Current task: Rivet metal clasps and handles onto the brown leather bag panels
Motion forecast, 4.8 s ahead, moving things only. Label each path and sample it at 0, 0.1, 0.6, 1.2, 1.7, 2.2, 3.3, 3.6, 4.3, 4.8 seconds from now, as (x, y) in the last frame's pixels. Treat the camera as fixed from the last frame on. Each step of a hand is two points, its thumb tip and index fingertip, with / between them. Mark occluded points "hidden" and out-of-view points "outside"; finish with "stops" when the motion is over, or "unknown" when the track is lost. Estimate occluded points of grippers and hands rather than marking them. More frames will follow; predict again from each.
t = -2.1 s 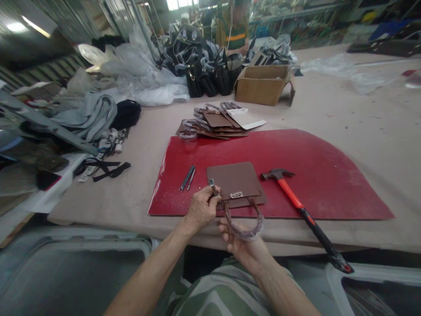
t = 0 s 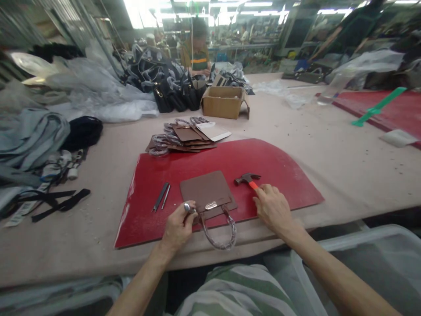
brown leather bag panel with handle: (209, 197) (209, 197) (208, 197) (198, 193) (202, 200) (195, 199) (191, 214) (192, 212) (191, 211) (188, 209)
two-pronged metal punch: (189, 208) (190, 212) (172, 209) (188, 196) (186, 196) (185, 201) (195, 198) (191, 201) (186, 204) (189, 203)
left hand: (193, 212)/(195, 207) (193, 214)/(196, 209) (185, 211)/(187, 208) (202, 201)/(203, 199) (198, 203)/(199, 200) (198, 207)/(200, 205) (203, 207)/(206, 205) (203, 208)/(204, 205) (199, 210)/(200, 207) (199, 210)/(201, 206)
right hand: (256, 198)/(254, 196) (245, 201)/(242, 199) (225, 203)/(223, 202) (215, 213)/(212, 217) (216, 220)/(208, 220) (211, 219)/(202, 215) (210, 230)/(205, 227) (212, 230)/(207, 228) (210, 229)/(208, 231) (207, 225)/(205, 228)

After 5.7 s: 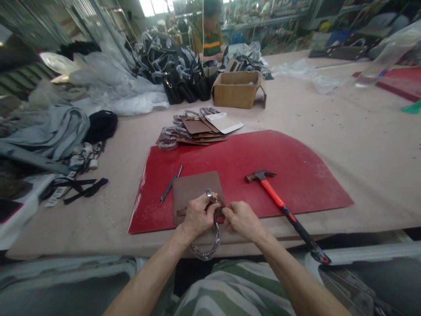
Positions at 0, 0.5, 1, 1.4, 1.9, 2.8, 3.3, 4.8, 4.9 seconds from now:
claw hammer with orange and black handle: (282, 205) (281, 203) (295, 190) (304, 197) (273, 198) (270, 194) stops
two-pronged metal punch: (212, 197) (217, 197) (219, 194) (217, 195) (217, 198) (143, 187) (144, 199) stops
left hand: (215, 202)/(218, 198) (217, 203)/(221, 201) (217, 203)/(221, 202) (217, 204)/(221, 203) (217, 204)/(222, 201) (152, 193)/(149, 203) (181, 211)/(182, 208) (178, 213)/(187, 206) (167, 200)/(175, 194)
right hand: (222, 211)/(224, 220) (278, 199)/(281, 198) (283, 180)/(279, 191) (277, 193)/(281, 206) (266, 193)/(273, 203) (220, 206)/(215, 202) (217, 208)/(210, 205) (226, 200)/(219, 203) (228, 200)/(218, 201)

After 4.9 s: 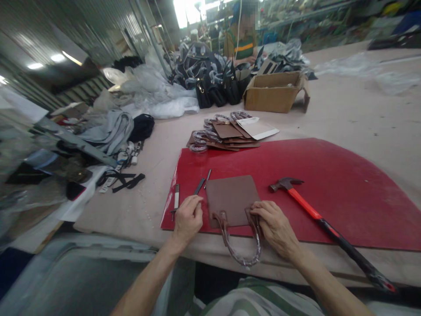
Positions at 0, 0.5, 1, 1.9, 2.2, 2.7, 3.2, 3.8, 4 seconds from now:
claw hammer with orange and black handle: (318, 217) (318, 217) (318, 217) (318, 217) (318, 217) (318, 217) (318, 217) (315, 218) (316, 230)
dark flat chisel punch: (199, 187) (199, 186) (199, 191) (219, 208) (219, 210) (222, 212) (225, 211) (231, 211) (231, 209)
left hand: (197, 204)/(204, 199) (198, 194)/(194, 196) (205, 196)/(200, 196) (224, 212)/(224, 207) (224, 213)/(223, 208) (226, 214)/(226, 210) (229, 214)/(231, 211) (231, 215)/(235, 211) (231, 214)/(236, 212)
right hand: (262, 215)/(251, 215) (252, 219)/(251, 216) (249, 226)/(245, 213) (250, 226)/(246, 215) (250, 227)/(246, 214) (250, 227)/(247, 215) (251, 226)/(248, 217) (306, 213)/(310, 214) (299, 219)/(305, 223)

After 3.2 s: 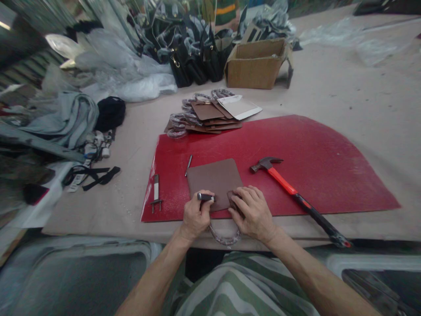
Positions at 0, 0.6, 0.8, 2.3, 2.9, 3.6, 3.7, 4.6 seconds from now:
claw hammer with orange and black handle: (293, 192) (292, 194) (292, 205) (287, 194) stops
right hand: (232, 208)/(229, 200) (285, 189)/(288, 190) (278, 197)/(283, 200) (227, 219)/(227, 197) stops

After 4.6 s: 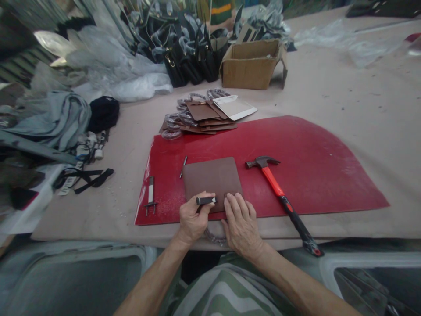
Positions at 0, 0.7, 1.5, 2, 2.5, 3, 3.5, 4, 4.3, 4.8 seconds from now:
claw hammer with orange and black handle: (281, 195) (281, 195) (284, 207) (376, 202) (290, 194) (279, 189) stops
dark flat chisel punch: (206, 201) (213, 196) (215, 194) (216, 192) (216, 195) (203, 187) (171, 171) (170, 174) (170, 175) (170, 178)
thin round metal hole punch: (183, 167) (183, 167) (183, 167) (183, 167) (183, 167) (183, 167) (183, 167) (186, 160) (188, 172) (207, 188)
left hand: (210, 201)/(213, 196) (215, 199)/(219, 196) (216, 198)/(219, 195) (216, 199)/(219, 195) (216, 199)/(220, 197) (206, 189)/(208, 187) (171, 176)/(169, 176) (186, 163)/(184, 164) (192, 165)/(188, 164) (208, 186)/(207, 186)
right hand: (224, 218)/(224, 199) (236, 214)/(238, 195) (276, 190)/(279, 204) (323, 210)/(316, 217) (282, 192)/(289, 204) (226, 208)/(225, 190) stops

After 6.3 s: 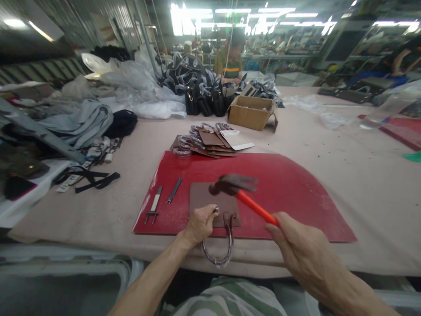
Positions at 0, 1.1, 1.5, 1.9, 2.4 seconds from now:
claw hammer with orange and black handle: (274, 221) (269, 226) (268, 227) (261, 228) (270, 220)

